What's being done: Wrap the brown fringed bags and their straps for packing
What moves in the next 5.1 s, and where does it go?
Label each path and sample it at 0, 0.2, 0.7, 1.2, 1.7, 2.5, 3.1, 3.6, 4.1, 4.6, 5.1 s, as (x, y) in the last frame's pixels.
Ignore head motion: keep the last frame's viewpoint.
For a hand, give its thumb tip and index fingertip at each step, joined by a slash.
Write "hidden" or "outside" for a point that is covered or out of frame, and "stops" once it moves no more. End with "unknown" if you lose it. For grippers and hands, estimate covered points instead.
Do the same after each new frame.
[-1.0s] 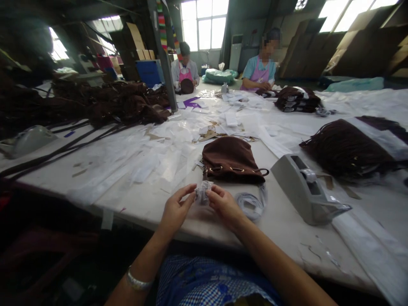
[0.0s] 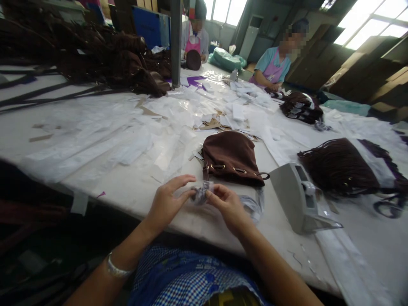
coiled strap in white wrapping: (201, 194) (202, 193) (198, 194) (201, 199) (201, 196) (197, 193) (187, 190) (186, 189) (185, 188) (183, 187) (194, 189)
small cardboard strip: hidden hidden hidden hidden hidden hidden hidden hidden hidden (213, 107) (206, 198)
left hand: (193, 191)/(195, 184) (195, 198)/(192, 193) (195, 192)/(188, 187) (201, 198)/(196, 192) (200, 202)/(195, 189) (193, 200)/(196, 187) (186, 194)/(188, 187) unknown
right hand: (206, 193)/(206, 193) (204, 192)/(205, 192) (202, 201)/(201, 200) (205, 206)/(204, 204) (204, 205)/(208, 198) (200, 196)/(202, 191) (206, 151)/(205, 157) (206, 126)/(207, 123) (209, 131)/(210, 130) (217, 119)/(216, 120) (214, 203)/(213, 204)

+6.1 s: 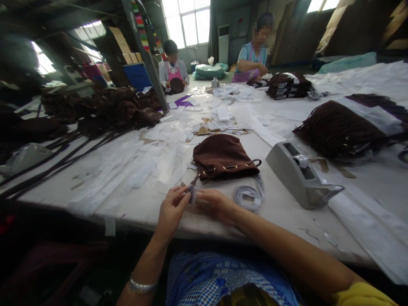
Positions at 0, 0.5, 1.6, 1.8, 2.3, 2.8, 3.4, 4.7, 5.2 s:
small cardboard strip: (186, 188) (186, 188) (186, 192) (186, 191) (194, 194) (194, 198) (191, 199) hidden hidden
left hand: (190, 195)/(190, 187) (191, 193)/(181, 183) (194, 196)/(190, 190) (193, 196)/(190, 190) (192, 195)/(188, 190) (194, 199)/(190, 194) (193, 203)/(193, 198) (191, 200)/(192, 196) (188, 199)/(189, 198)
right hand: (196, 195)/(193, 196) (195, 192)/(195, 200) (199, 196)/(199, 192) (199, 196)/(201, 184) (205, 189)/(202, 184) (199, 199)/(200, 193) (195, 200)/(196, 198) (197, 190)/(198, 195) (192, 200)/(193, 198)

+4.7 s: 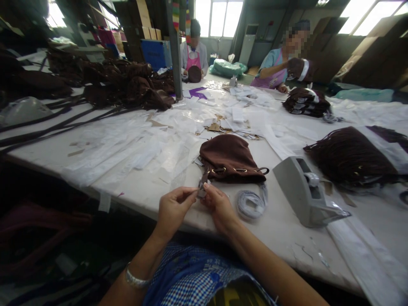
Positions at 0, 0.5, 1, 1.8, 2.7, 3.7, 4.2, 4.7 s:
coiled strap in white wrapping: (202, 191) (200, 192) (201, 191) (207, 184) (206, 186) hidden hidden (199, 188)
left hand: (198, 194)/(198, 190) (195, 193)/(195, 191) (194, 191)/(190, 185) (195, 207)/(201, 182) (205, 193)/(202, 187) unknown
right hand: (206, 186)/(205, 191) (200, 195)/(199, 193) (198, 194)/(198, 192) (202, 190)/(201, 192) (210, 191)/(206, 188) (347, 195)/(338, 198) (377, 209)/(363, 208) (342, 220)/(336, 224)

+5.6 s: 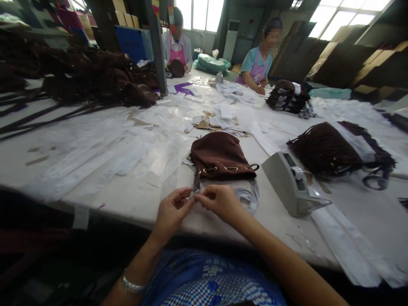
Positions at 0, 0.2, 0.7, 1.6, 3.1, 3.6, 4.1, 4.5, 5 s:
right hand: (196, 196)/(201, 202) (200, 196)/(202, 202) (207, 202)/(206, 204) (243, 188)/(204, 208) (337, 188)/(328, 192) (333, 207)/(328, 211) (302, 208)/(293, 210) (223, 204)/(214, 190) (199, 202)/(192, 177)

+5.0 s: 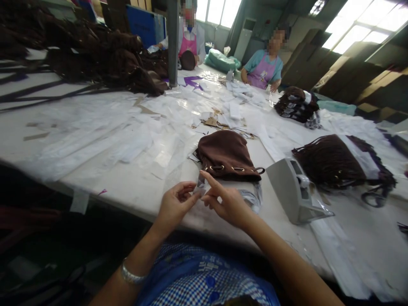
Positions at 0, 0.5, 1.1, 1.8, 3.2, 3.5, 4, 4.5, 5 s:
brown fringed drawstring bag: (226, 156) (226, 156) (226, 156) (226, 156) (229, 157) (257, 114) (235, 181) (234, 190) (235, 180)
coiled strap in white wrapping: (201, 189) (200, 192) (197, 191) (200, 189) (216, 197) (223, 163) (216, 148) stops
left hand: (201, 194)/(197, 186) (200, 196)/(197, 188) (199, 196)/(196, 187) (203, 197)/(199, 188) (223, 147)/(215, 144) (243, 105)/(236, 93) (205, 173)/(215, 173) (210, 210)/(199, 181) (220, 182)/(205, 167)
right hand: (206, 199)/(202, 173) (205, 196)/(203, 169) (212, 202)/(196, 176) (210, 195)/(208, 170) (246, 156)/(249, 155) (286, 117)/(281, 117) (271, 191)/(262, 182) (270, 226)/(270, 204) (276, 196)/(265, 192)

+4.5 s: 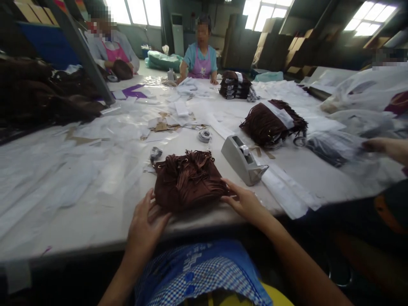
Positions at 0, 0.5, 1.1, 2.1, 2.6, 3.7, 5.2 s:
brown fringed drawstring bag: (189, 183) (184, 175) (186, 179) (184, 181) (188, 181) (186, 180) (187, 173)
left hand: (169, 211)/(152, 190) (168, 183)/(153, 175) (163, 192)/(157, 185) (164, 195)/(159, 182) (162, 203)/(156, 185) (163, 202)/(162, 193) (179, 193)/(182, 193)
right hand: (223, 199)/(221, 181) (214, 174)/(211, 173) (216, 186)/(217, 182) (217, 180)/(216, 178) (222, 188)/(220, 184) (216, 187)/(212, 180) (206, 199)/(194, 195)

